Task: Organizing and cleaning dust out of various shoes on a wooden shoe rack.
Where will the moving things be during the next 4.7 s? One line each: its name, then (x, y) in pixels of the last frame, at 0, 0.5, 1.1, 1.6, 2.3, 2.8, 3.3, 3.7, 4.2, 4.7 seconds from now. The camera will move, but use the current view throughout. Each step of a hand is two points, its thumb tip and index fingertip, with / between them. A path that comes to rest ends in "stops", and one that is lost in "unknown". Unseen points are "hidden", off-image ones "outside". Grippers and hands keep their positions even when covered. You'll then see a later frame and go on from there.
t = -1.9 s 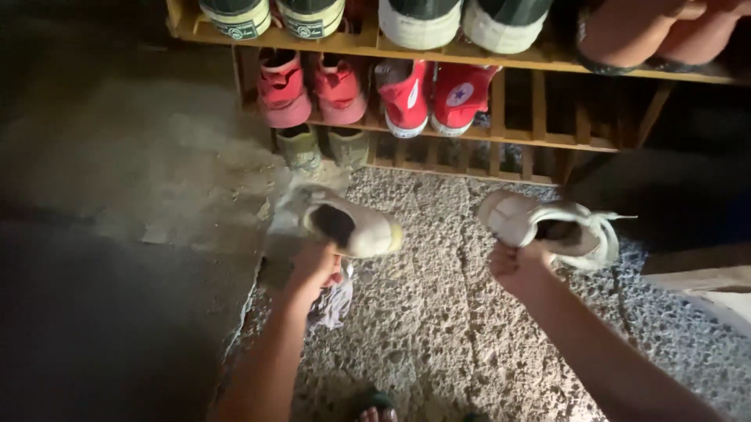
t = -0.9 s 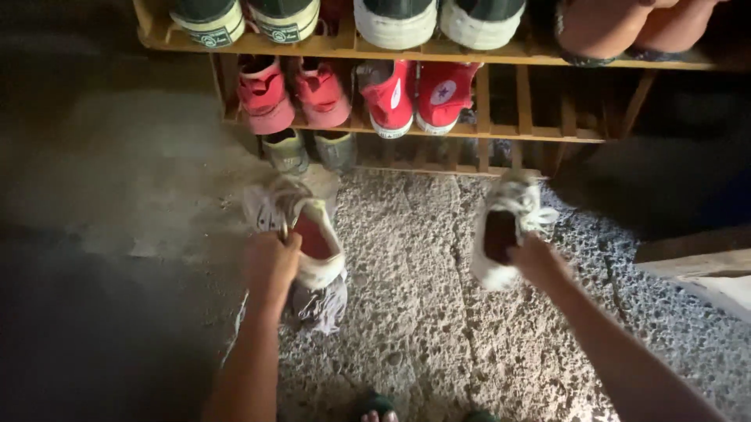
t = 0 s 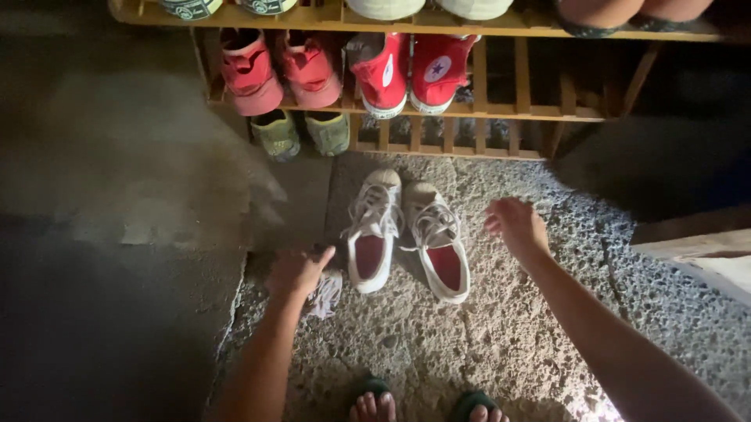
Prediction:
white sneaker with red insole (right foot): (438, 243) (438, 243) (438, 243) (438, 243) (427, 237) (433, 237) (437, 236) (436, 229) (444, 217) (449, 224)
frayed grey rag: (323, 293) (315, 262) (418, 219) (467, 261) (435, 259) (460, 264) (455, 240) (472, 243) (472, 238) (467, 238)
left hand: (336, 257)/(310, 270) (306, 246)/(302, 241) (401, 215)/(382, 189) (443, 270)/(433, 243) (416, 228)/(417, 229) (430, 249)/(417, 226) (438, 219)/(439, 221) (429, 216)/(429, 219) (431, 226)/(430, 219) (434, 221)/(432, 221)
right hand: (490, 203)/(484, 213) (466, 213)/(458, 211) (413, 230)/(423, 190) (458, 278)/(462, 244) (433, 279)/(431, 258) (455, 244)/(451, 231) (445, 251)/(457, 228) (431, 269)/(437, 271) (424, 267)/(433, 255) (435, 261)/(442, 257)

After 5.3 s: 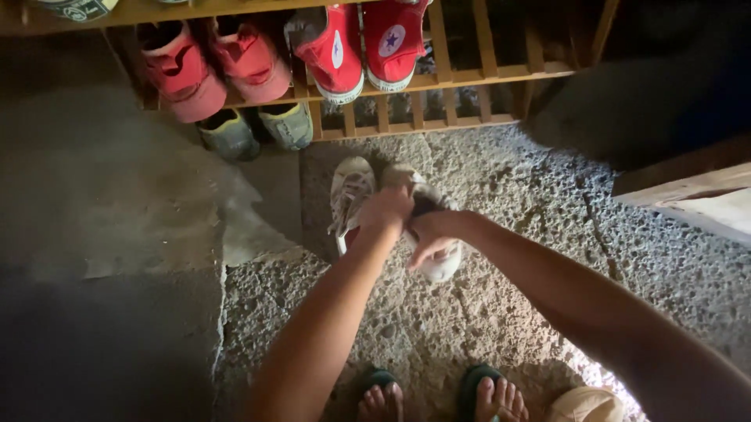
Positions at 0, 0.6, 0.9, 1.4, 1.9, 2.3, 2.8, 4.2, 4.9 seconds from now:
white sneaker with red insole (right foot): (425, 220) (420, 245) stops
frayed grey rag: (429, 211) (530, 136) (527, 143) (412, 301) (411, 313) stops
white sock: hidden hidden hidden hidden hidden (372, 228) (403, 209) (217, 312) (227, 331)
white sock: hidden hidden hidden hidden hidden (422, 231) (438, 213) (216, 290) (218, 320)
left hand: (404, 199)/(404, 208) (389, 236)/(380, 206) (351, 221)/(347, 209) (353, 232)/(357, 238) (362, 244)/(358, 249) (370, 228)/(365, 220) (416, 218)/(412, 176) (240, 294)/(232, 302) (196, 328)/(186, 315)
right hand: (417, 276)/(421, 246) (590, 99)/(535, 98) (562, 134)/(520, 101) (425, 296)/(408, 269) (420, 249)/(424, 253) (430, 213)/(428, 202) (429, 197)/(437, 188) (441, 220)/(435, 203) (278, 285)/(264, 264)

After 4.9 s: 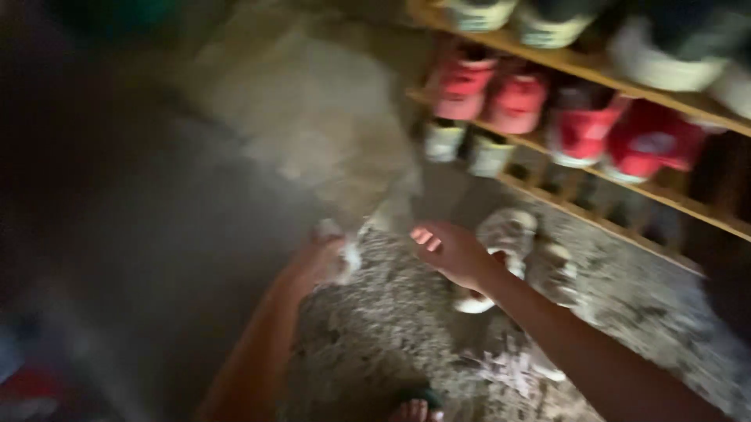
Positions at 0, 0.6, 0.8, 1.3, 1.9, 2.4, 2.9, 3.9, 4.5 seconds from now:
white sneaker with red insole (right foot): (552, 287) (552, 287) (552, 287) (552, 287) (565, 305) (562, 307) (560, 301) (562, 312) (562, 312)
frayed grey rag: (512, 366) (512, 366) (512, 366) (492, 362) (668, 321) (652, 359) (553, 348) (494, 294) (503, 293)
white sock: (341, 263) (241, 300) (230, 309) stops
white sock: (345, 250) (279, 289) (282, 309) stops
left hand: (328, 245)/(322, 231) (283, 278)/(225, 292) (351, 249)/(338, 234) (518, 300)/(532, 291) (569, 280)/(569, 275) (563, 283)/(557, 279) (564, 290)/(558, 281) (497, 254)/(498, 252) (500, 254)/(504, 248)
right hand: (418, 253)/(414, 230) (305, 283)/(306, 258) (388, 273)/(386, 258) (493, 352)/(492, 349) (694, 323)/(684, 300) (643, 325)/(642, 302) (502, 314)/(514, 308) (469, 329)/(489, 291) (466, 311)/(484, 285)

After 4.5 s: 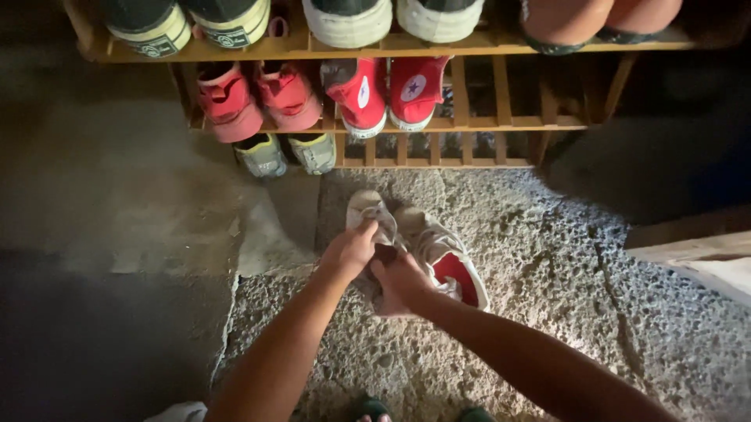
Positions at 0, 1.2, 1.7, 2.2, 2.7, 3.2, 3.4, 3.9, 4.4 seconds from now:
white sneaker with red insole (left foot): (372, 234) (375, 241) (378, 244) (372, 240) (338, 241) (353, 249) (285, 243) (272, 233) (402, 273)
white sneaker with red insole (right foot): (445, 260) (436, 249) (492, 238) (445, 250) (445, 214) (417, 245) (486, 230) (512, 212) (488, 267)
frayed grey rag: (385, 275) (398, 353) stops
left hand: (375, 238)/(377, 230) (411, 311)/(393, 293) (389, 238)/(393, 214) (379, 253)/(377, 221) (353, 288)/(342, 229) (396, 285)/(378, 264) (334, 276)/(322, 261) (341, 260)/(328, 257) (410, 303)/(404, 273)
right hand: (371, 305)/(376, 272) (455, 316)/(461, 285) (526, 224)/(519, 218) (455, 278)/(444, 234) (430, 273)/(436, 247) (415, 299)/(408, 250) (465, 274)/(471, 252) (478, 255)/(485, 230) (502, 305)/(489, 278)

